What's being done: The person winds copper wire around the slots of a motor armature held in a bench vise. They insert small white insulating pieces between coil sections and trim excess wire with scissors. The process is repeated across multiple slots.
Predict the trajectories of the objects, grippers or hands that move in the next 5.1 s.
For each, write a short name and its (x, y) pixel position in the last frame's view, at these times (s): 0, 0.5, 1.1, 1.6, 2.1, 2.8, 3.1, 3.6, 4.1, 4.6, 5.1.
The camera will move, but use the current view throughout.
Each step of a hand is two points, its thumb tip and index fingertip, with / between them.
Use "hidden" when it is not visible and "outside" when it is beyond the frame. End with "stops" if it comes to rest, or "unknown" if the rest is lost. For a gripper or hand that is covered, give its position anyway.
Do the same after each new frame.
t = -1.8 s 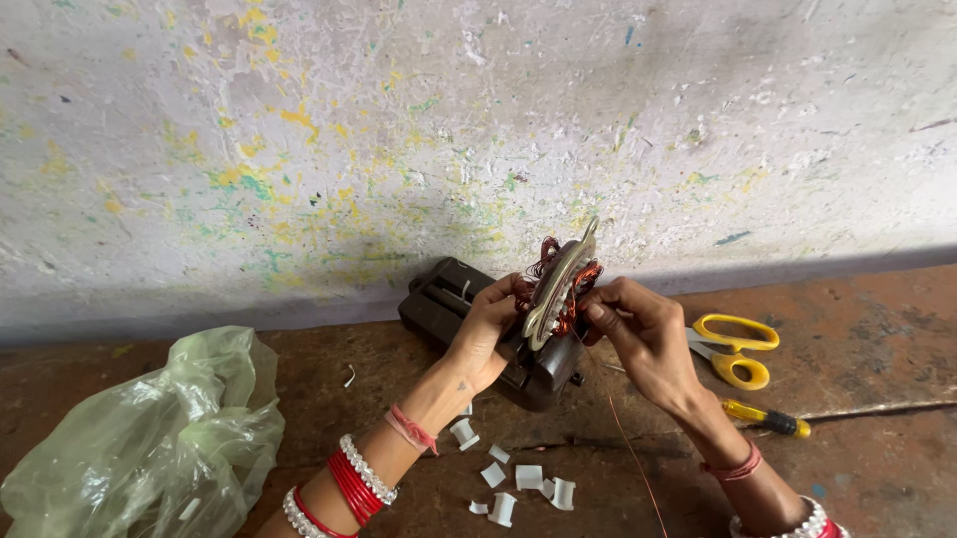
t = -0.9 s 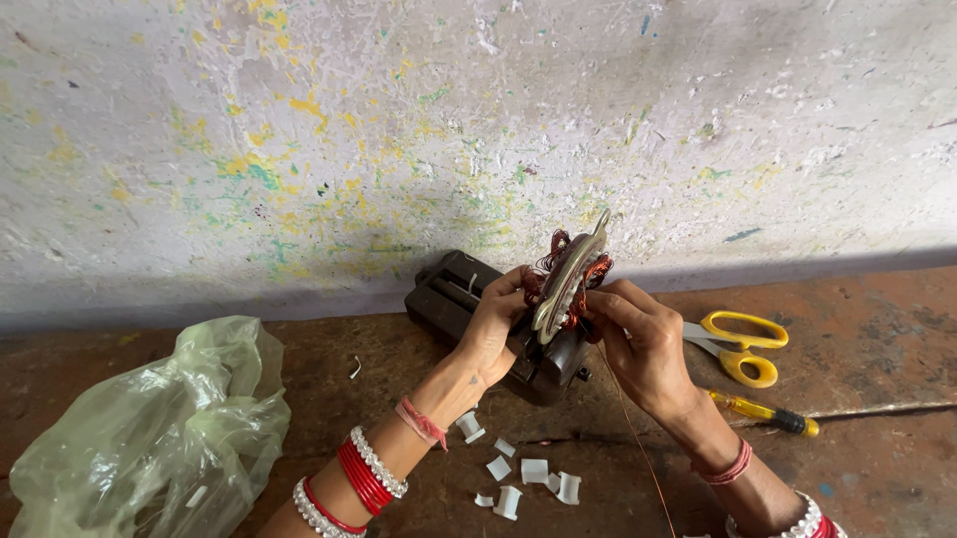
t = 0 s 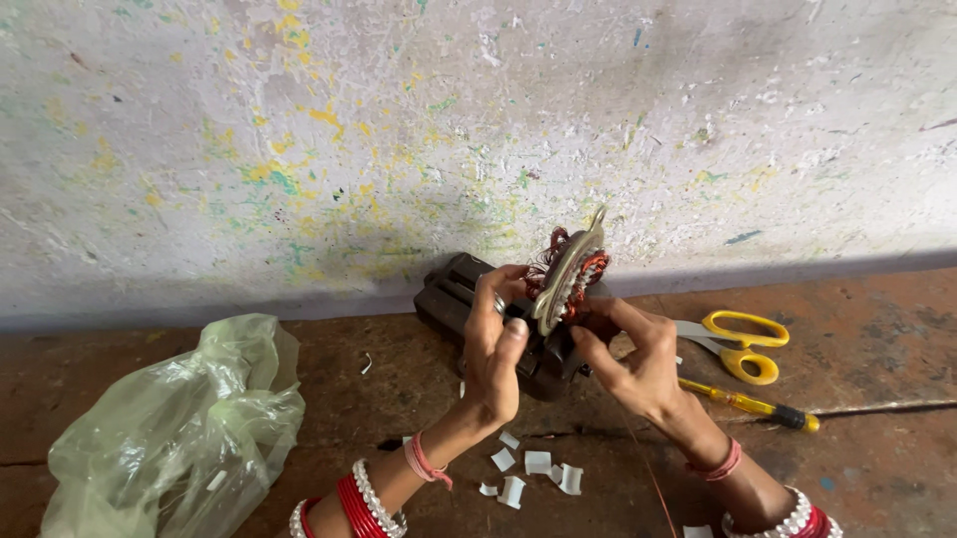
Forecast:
motor stator with copper windings: (568, 275) (571, 271) (570, 273) (567, 276) (558, 314) stops
dark metal bench vise: (481, 317) (505, 317) (503, 316) (501, 320) (522, 342) stops
left hand: (520, 322)/(525, 273) (550, 334)/(538, 281) (563, 329)/(554, 310) (556, 334)/(555, 309) (524, 368)/(519, 349) (526, 371)/(526, 352) (527, 370)/(527, 346) (528, 371)/(522, 350) (517, 372)/(520, 346) (516, 367)/(511, 350) (525, 376)/(518, 337)
right hand: (584, 330)/(579, 310) (571, 330)/(581, 304) (624, 295)/(624, 275) (605, 296)/(592, 294) (604, 328)/(596, 329) (588, 384)/(574, 350) (564, 386)/(560, 343) (550, 397)/(550, 337) (547, 388)/(551, 342) (548, 386)/(550, 354) (556, 375)/(551, 354)

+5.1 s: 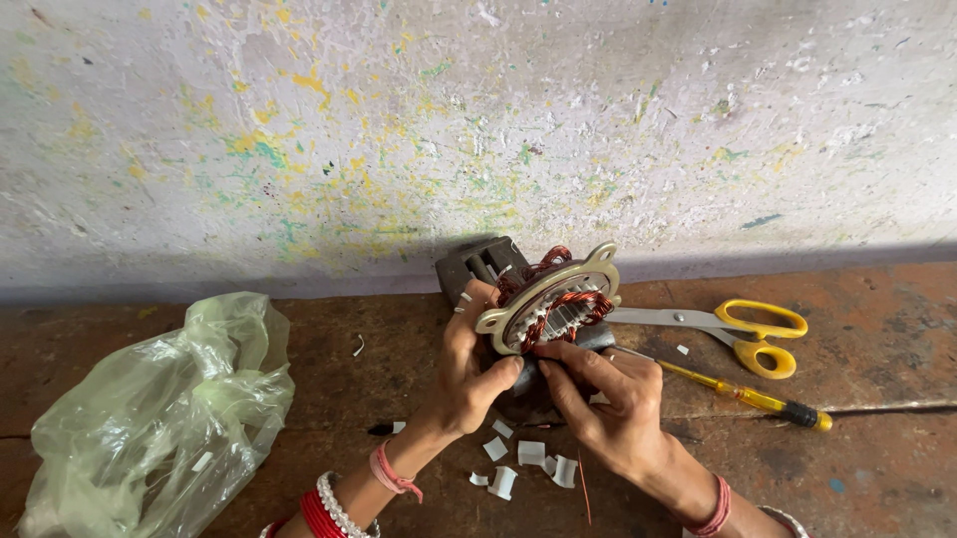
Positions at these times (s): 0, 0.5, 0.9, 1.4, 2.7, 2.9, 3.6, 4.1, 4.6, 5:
motor stator with copper windings: (553, 302) (550, 302) (550, 300) (550, 302) (561, 303) (565, 305) (572, 302) (573, 301) (557, 298) (557, 298)
small white insulating piece: (502, 427) (502, 427) (502, 427) (502, 427) (502, 427) (503, 435) hidden hidden (498, 442) (525, 397)
left hand: (515, 365)/(510, 323) (515, 361)/(514, 325) (542, 344)/(519, 324) (537, 352)/(513, 323) (488, 433)/(493, 422) (501, 434)/(499, 416) (512, 429)/(506, 426) (503, 430)/(499, 427) (502, 444)/(503, 440) (525, 400)/(517, 395)
right hand: (550, 365)/(545, 343) (562, 380)/(540, 349) (564, 379)/(549, 353) (560, 379)/(547, 326) (641, 305)/(631, 295) (638, 310)/(630, 299) (635, 312)/(631, 302) (637, 311)/(632, 305) (646, 331)/(632, 336) (563, 401)/(563, 372)

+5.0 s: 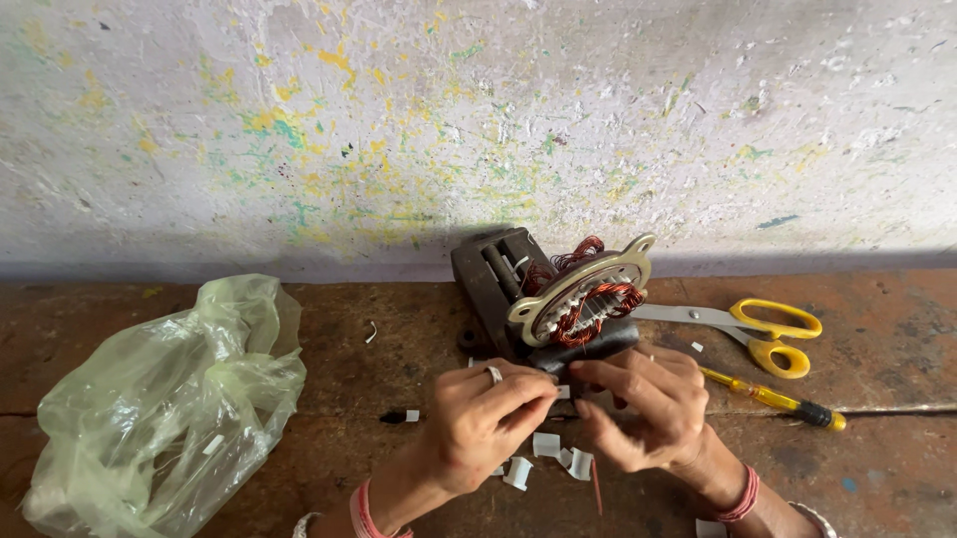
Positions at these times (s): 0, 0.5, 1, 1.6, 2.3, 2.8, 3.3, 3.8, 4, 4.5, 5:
small white insulating piece: (562, 392) (563, 387) (564, 386) (561, 379) (559, 374) (568, 379) (563, 383) (554, 372) (551, 381) (557, 387) (565, 370)
left hand: (549, 394)/(544, 389) (542, 382)/(548, 364) (558, 404)/(562, 377) (558, 388)/(558, 372) (549, 380)/(547, 365) (561, 391)/(558, 371) (561, 400)/(561, 375) (546, 380)/(545, 376) (551, 384)/(550, 385) (550, 399)/(548, 397) (544, 392)/(548, 375)
right hand: (588, 397)/(590, 368) (581, 392)/(583, 371) (581, 383)/(588, 371) (573, 382)/(578, 366) (568, 382)/(573, 363) (574, 392)/(580, 379) (584, 387)/(580, 381) (561, 393)/(570, 362) (553, 405)/(564, 370) (555, 406)/(565, 371) (577, 387)/(580, 372)

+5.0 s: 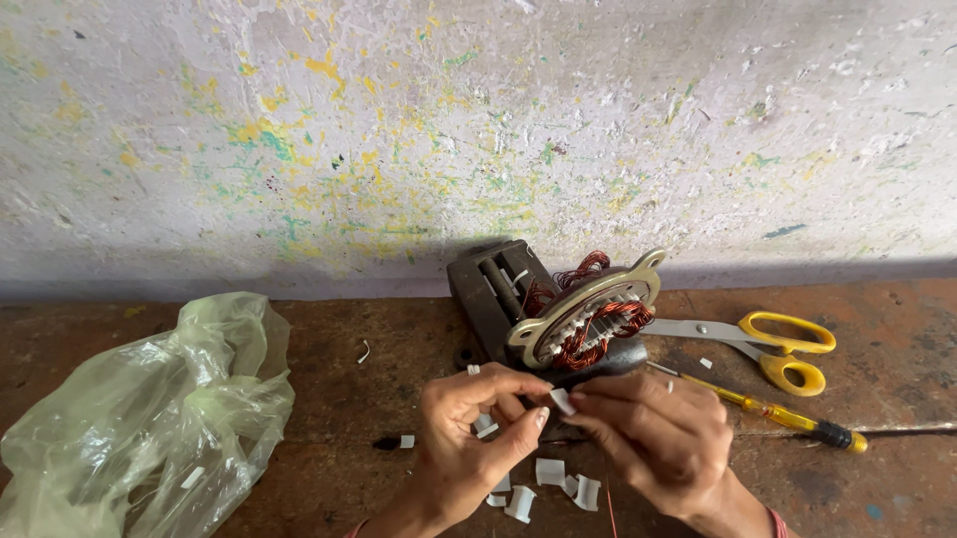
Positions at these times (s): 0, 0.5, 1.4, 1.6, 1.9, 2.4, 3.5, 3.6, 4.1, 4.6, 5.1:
small white insulating piece: (562, 400) (563, 406) (563, 400) (563, 396) (564, 401) (561, 403) (561, 398) (562, 401) (599, 354) (576, 353) (575, 354)
left hand: (541, 419)/(545, 401) (552, 414)/(551, 403) (551, 417)/(558, 416) (558, 413)/(560, 405) (560, 413)/(558, 384) (555, 423)/(548, 397) (547, 405)/(549, 392) (544, 404)/(549, 390) (531, 383)/(514, 353) (565, 381)/(554, 350) (561, 367)/(556, 343)
right hand: (576, 414)/(579, 399) (574, 405)/(577, 388) (563, 413)/(569, 382) (565, 406)/(571, 381) (570, 403)/(572, 384) (573, 403)/(570, 385) (567, 405)/(566, 380) (565, 415)/(566, 384) (613, 364)/(615, 374) (593, 358)/(592, 365) (590, 357)/(592, 356)

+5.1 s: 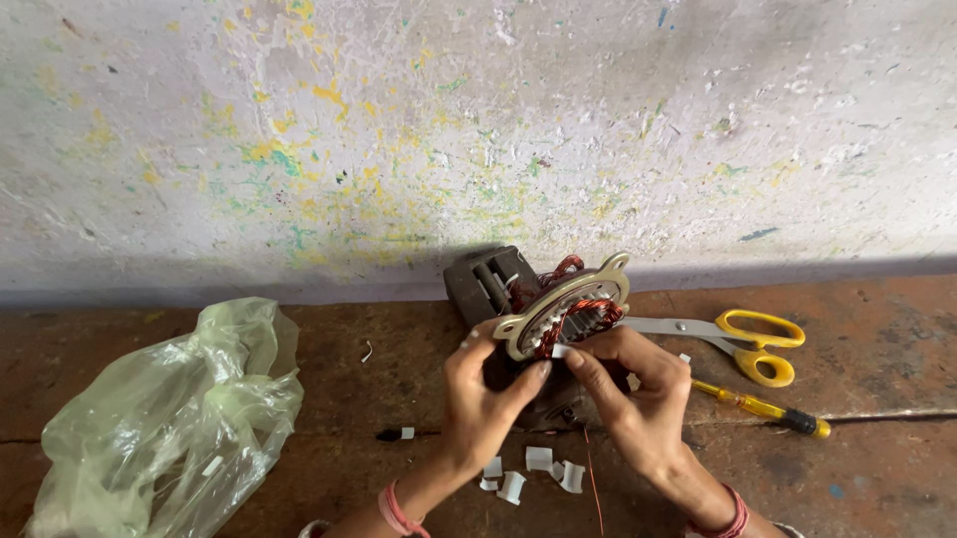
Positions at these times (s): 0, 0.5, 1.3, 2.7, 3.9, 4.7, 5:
yellow-handled scissors: (722, 336) (722, 336) (722, 336) (734, 355) (645, 220) stops
small white insulating piece: (561, 351) (548, 381) (520, 381) (482, 334) (501, 186) stops
left hand: (547, 363)/(542, 342) (523, 378)/(505, 371) (519, 386)/(521, 390) (477, 341)/(478, 334) (496, 201)/(499, 189) stops
right hand: (574, 354)/(575, 353) (556, 397)/(567, 370) (694, 296)/(679, 311) (745, 384)/(744, 361) (655, 278)/(646, 240) (666, 281)/(649, 224) (665, 272)/(645, 226)

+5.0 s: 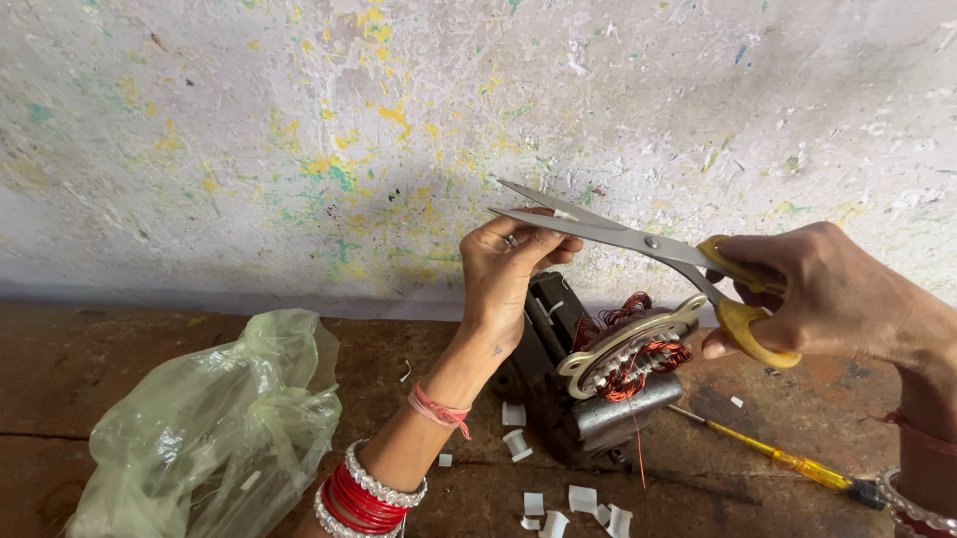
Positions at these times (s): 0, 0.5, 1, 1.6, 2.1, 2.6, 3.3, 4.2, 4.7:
yellow-handled scissors: (700, 260) (708, 261) (710, 262) (784, 266) (792, 252) (770, 240) (706, 259) stops
small white insulating piece: (565, 217) (569, 221) (570, 230) (572, 237) (564, 235) (556, 230) (564, 233) (579, 240) (577, 240)
left hand: (560, 230)/(562, 222) (562, 233)/(567, 228) (569, 235)/(571, 231) (564, 234)/(568, 228) (558, 237)/(555, 236) (555, 237)/(550, 232) (560, 245)/(558, 234) (573, 253)/(570, 244) (571, 255)/(570, 248)
right hand: (725, 310)/(703, 261) (728, 322)/(711, 268) (739, 302)/(712, 262) (815, 301)/(806, 279) (817, 287)/(811, 262) (797, 277)/(786, 242) (732, 301)/(697, 254) (742, 301)/(705, 250) (741, 311)/(713, 252)

